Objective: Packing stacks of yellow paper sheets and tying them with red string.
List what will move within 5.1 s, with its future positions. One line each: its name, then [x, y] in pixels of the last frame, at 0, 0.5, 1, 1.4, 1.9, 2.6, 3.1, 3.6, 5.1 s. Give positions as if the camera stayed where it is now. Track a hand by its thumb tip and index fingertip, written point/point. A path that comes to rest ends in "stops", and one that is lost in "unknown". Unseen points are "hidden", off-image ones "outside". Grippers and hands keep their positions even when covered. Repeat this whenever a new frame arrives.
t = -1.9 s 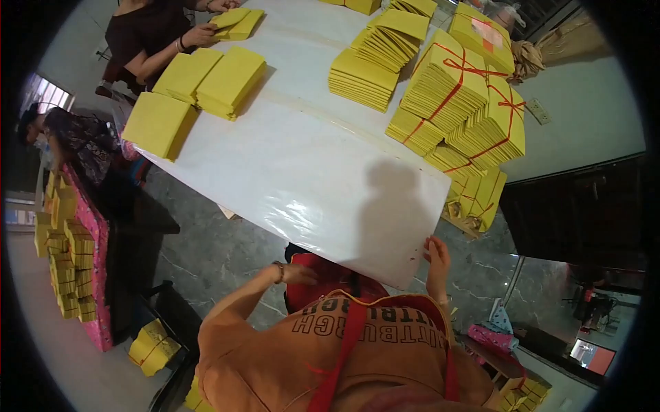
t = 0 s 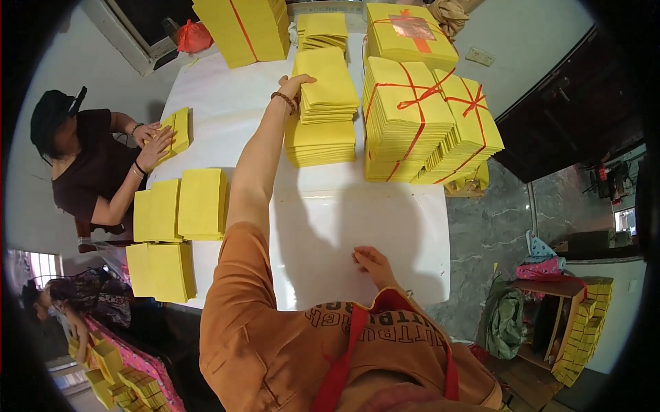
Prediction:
stack of yellow paper sheets: [326, 84] [324, 191] [354, 252] [353, 243] [355, 236] [354, 238] [355, 256] [349, 245] [355, 240]
left hand: [315, 83]/[293, 81] [313, 222]/[291, 184] [341, 286]/[307, 227] [337, 272]/[318, 223] [335, 261]/[325, 228] [331, 243]/[326, 218] [363, 262]/[357, 227] [340, 257]/[342, 244] [339, 259]/[337, 237]
right hand: [359, 255]/[355, 250] [344, 225]/[365, 179] [373, 273]/[386, 218] [372, 272]/[382, 215] [369, 256]/[380, 220] [385, 271]/[382, 229] [345, 277]/[372, 223] [355, 269]/[374, 231] [358, 265]/[374, 221]

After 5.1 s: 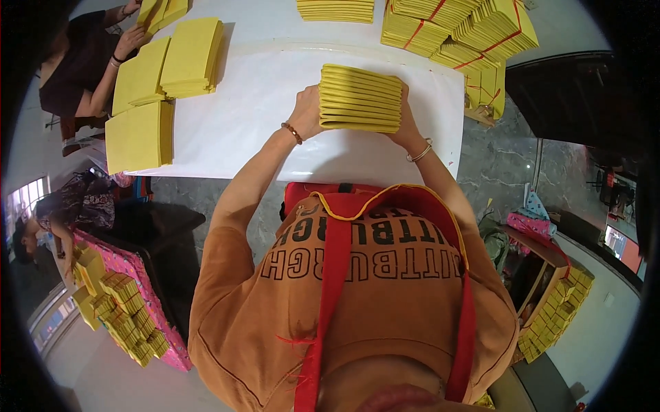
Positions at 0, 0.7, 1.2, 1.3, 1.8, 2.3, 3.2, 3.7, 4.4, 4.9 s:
stack of yellow paper sheets: [360, 99] [367, 98] [360, 101] [360, 100] [358, 98] [319, 91] [329, 106] [335, 102] [329, 101] [319, 100]
left hand: [337, 121]/[339, 96] [380, 126]/[385, 61] [358, 119]/[377, 58] [351, 120]/[365, 62] [343, 107]/[358, 67] [284, 97]/[289, 78] [308, 136]/[307, 100] [311, 134]/[308, 93] [327, 129]/[307, 64] [310, 128]/[292, 85]
right hand: [360, 124]/[385, 78] [358, 125]/[382, 77] [356, 124]/[376, 76] [353, 124]/[375, 74] [353, 119]/[361, 80] [405, 91]/[371, 67] [359, 129]/[371, 73] [356, 128]/[367, 80] [360, 126]/[351, 73] [335, 135]/[364, 60]

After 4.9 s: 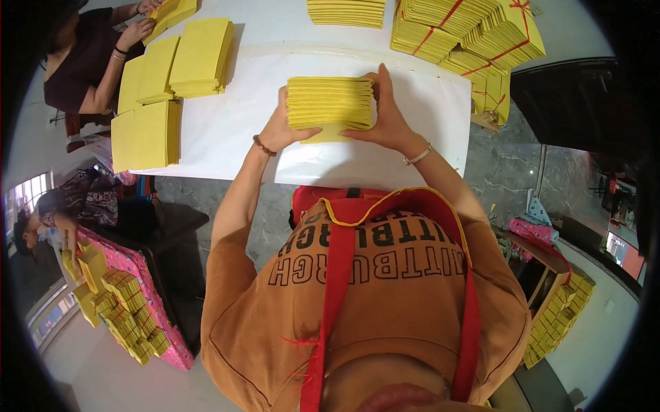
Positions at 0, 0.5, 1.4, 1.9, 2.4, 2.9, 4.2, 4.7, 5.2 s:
stack of yellow paper sheets: [329, 105] [333, 106] [351, 94] [355, 101] [353, 101] [352, 102] [358, 98] stops
stack of yellow paper sheets: [202, 56] [202, 56] [202, 56] [202, 56] [202, 56] [204, 51] [241, 95] [235, 115] [242, 125]
left hand: [319, 132]/[301, 89] [324, 133]/[322, 103] [285, 71]/[297, 68] [335, 89]/[324, 73] [336, 91]/[322, 74] [224, 62]/[200, 79] [234, 135]/[198, 120] [241, 183]/[198, 118] [242, 175]/[226, 123]
right hand: [344, 140]/[374, 67] [349, 132]/[359, 78] [379, 115]/[377, 108] [386, 115]/[380, 122] [380, 124]/[376, 109] [384, 114]/[373, 105] [262, 115]/[260, 90] [250, 147]/[244, 112] [261, 159]/[263, 109]

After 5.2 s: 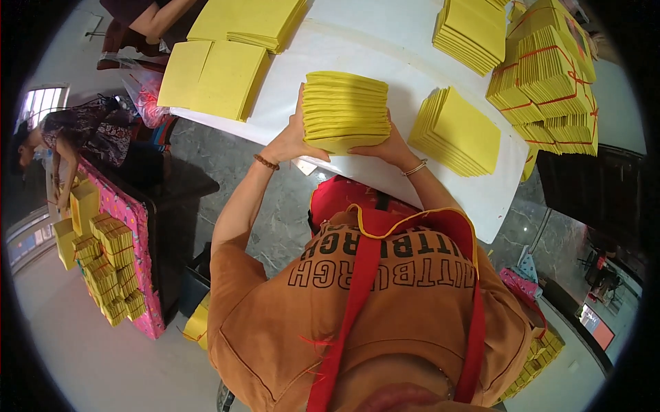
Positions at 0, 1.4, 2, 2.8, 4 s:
stack of yellow paper sheets: [346, 111] [351, 112] [326, 124] [324, 117] [340, 117]
left hand: [329, 163]/[319, 101] [340, 157]/[296, 74] [311, 158]/[308, 74] [305, 152]/[305, 120] [327, 148]/[329, 68]
right hand: [352, 153]/[366, 104] [349, 141]/[364, 99] [332, 145]/[336, 95] [343, 142]/[364, 98] [351, 138]/[365, 105]

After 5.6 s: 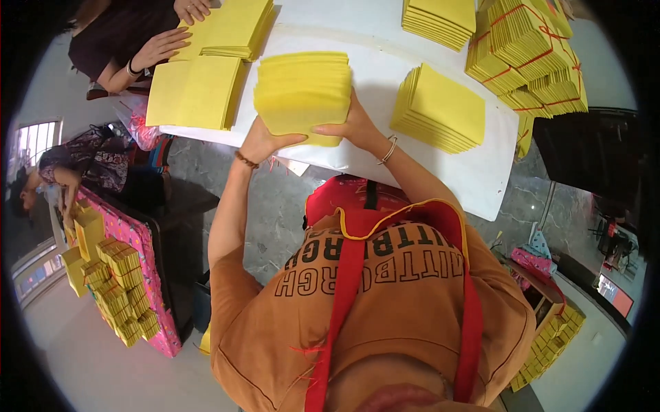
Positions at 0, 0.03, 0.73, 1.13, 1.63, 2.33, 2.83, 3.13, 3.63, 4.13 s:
stack of yellow paper sheets: [303, 95] [302, 94] [451, 75] [485, 84] [457, 88] [441, 89] [447, 93] [441, 92] [448, 98] [450, 94]
left hand: [301, 138]/[296, 105] [300, 137]/[294, 101] [434, 108]/[423, 70] [482, 139]/[468, 83] [472, 138]/[455, 102] [437, 139]/[416, 121] [451, 132]/[448, 103] [388, 168]/[370, 158] [403, 165]/[403, 157] [403, 161]/[404, 152]
right hand: [315, 131]/[328, 82] [313, 128]/[326, 82] [475, 56]/[450, 56] [498, 57]/[469, 59] [464, 64]/[451, 74] [456, 76]/[442, 83] [454, 78]/[441, 81] [456, 83]/[442, 80] [464, 88]/[449, 79] [466, 88]/[448, 76]

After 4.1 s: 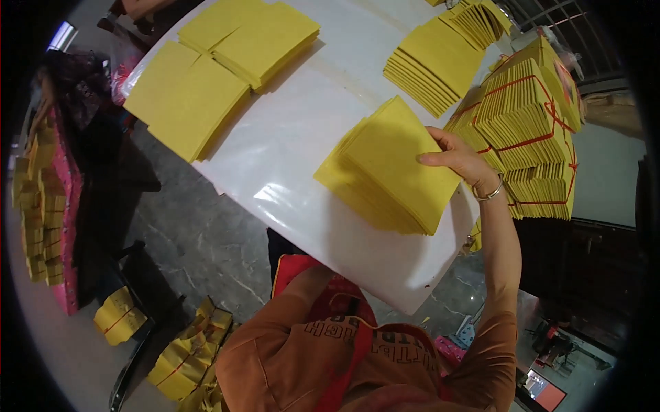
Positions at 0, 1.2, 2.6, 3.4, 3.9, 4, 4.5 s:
stack of yellow paper sheets: [363, 192] [363, 192] [359, 171] [399, 221] [366, 246] [368, 253] [347, 255]
stack of yellow paper sheets: [399, 162] [403, 163] [388, 175] [393, 301] [374, 334] [376, 340] [355, 338]
red string: hidden [360, 132] [352, 199] [322, 160] [398, 171] [401, 167] [326, 189]
left hand: [335, 221]/[339, 213] [430, 181]/[419, 176] [342, 207]/[343, 213] [335, 262]/[355, 218] [295, 260]/[332, 229] [286, 261]/[323, 238] [335, 150]/[358, 142]
right hand: [421, 159]/[407, 141] [440, 124]/[409, 142] [393, 148]/[381, 151] [405, 184]/[383, 184] [435, 215]/[405, 209] [431, 213]/[399, 212] [371, 208]/[347, 214]

